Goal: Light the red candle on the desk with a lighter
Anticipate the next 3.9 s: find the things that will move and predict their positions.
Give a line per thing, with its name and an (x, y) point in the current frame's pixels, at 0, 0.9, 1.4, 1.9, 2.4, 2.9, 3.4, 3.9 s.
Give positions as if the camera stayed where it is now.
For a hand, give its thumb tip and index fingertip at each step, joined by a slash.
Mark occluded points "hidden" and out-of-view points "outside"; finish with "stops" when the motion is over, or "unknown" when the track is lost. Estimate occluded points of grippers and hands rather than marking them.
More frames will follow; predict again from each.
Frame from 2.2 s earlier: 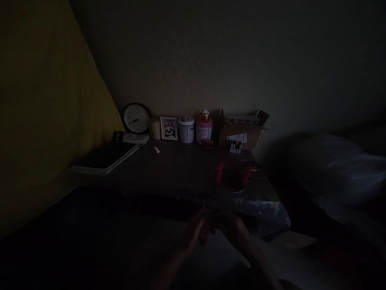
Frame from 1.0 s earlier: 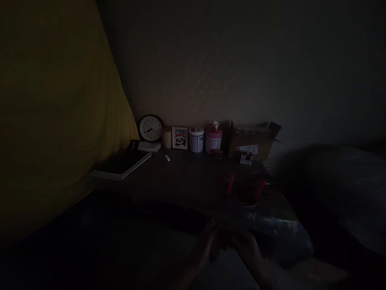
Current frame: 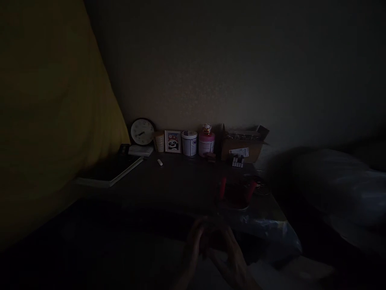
left hand: (200, 227)/(204, 220) (199, 226)/(203, 220) (199, 227)/(201, 222) (208, 228)/(210, 221) (216, 232)/(214, 227) (215, 233)/(214, 228) (214, 232)/(214, 227) (210, 228)/(214, 220)
right hand: (211, 250)/(213, 224) (211, 250)/(215, 225) (211, 250)/(211, 227) (221, 238)/(221, 228) (221, 239)/(219, 227) (221, 239)/(220, 229) (221, 239)/(220, 226) (237, 224)/(232, 220)

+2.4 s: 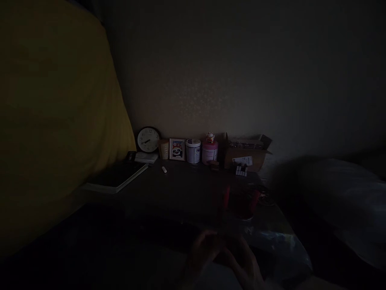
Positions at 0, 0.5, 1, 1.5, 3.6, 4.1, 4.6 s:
small matchbox: (221, 241) (221, 241) (218, 243) (212, 238) (216, 239) stops
right hand: (225, 250)/(223, 238) (225, 250)/(224, 239) (225, 251)/(224, 237) (241, 235)/(236, 231) (236, 245)/(226, 242) (235, 247)/(226, 239) (233, 246)/(226, 240)

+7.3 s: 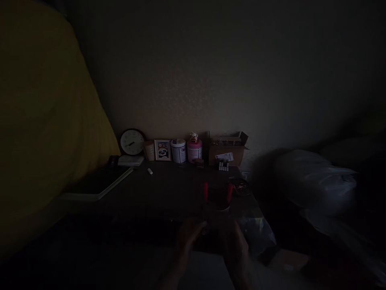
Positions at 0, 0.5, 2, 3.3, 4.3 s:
small matchbox: (201, 226) (195, 225) (176, 230) hidden (176, 228)
wooden matchstick: hidden (224, 214) (230, 206) (237, 186) (235, 185)
left hand: (203, 223)/(203, 222) (195, 222)/(196, 221) (174, 227)/(175, 222) unknown
right hand: (221, 229)/(216, 225) (230, 217)/(228, 215) (235, 211)/(233, 210) (242, 189)/(242, 191) (239, 186)/(239, 188)

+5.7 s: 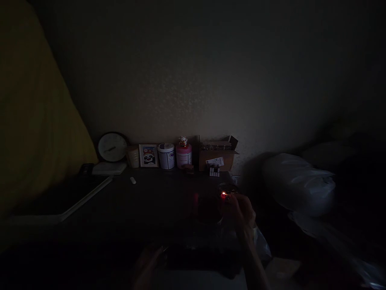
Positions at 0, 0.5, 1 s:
wooden matchstick: (227, 194) (230, 194) (244, 198)
right hand: (232, 196)/(232, 198) (235, 196)/(234, 197) (251, 204)/(252, 203)

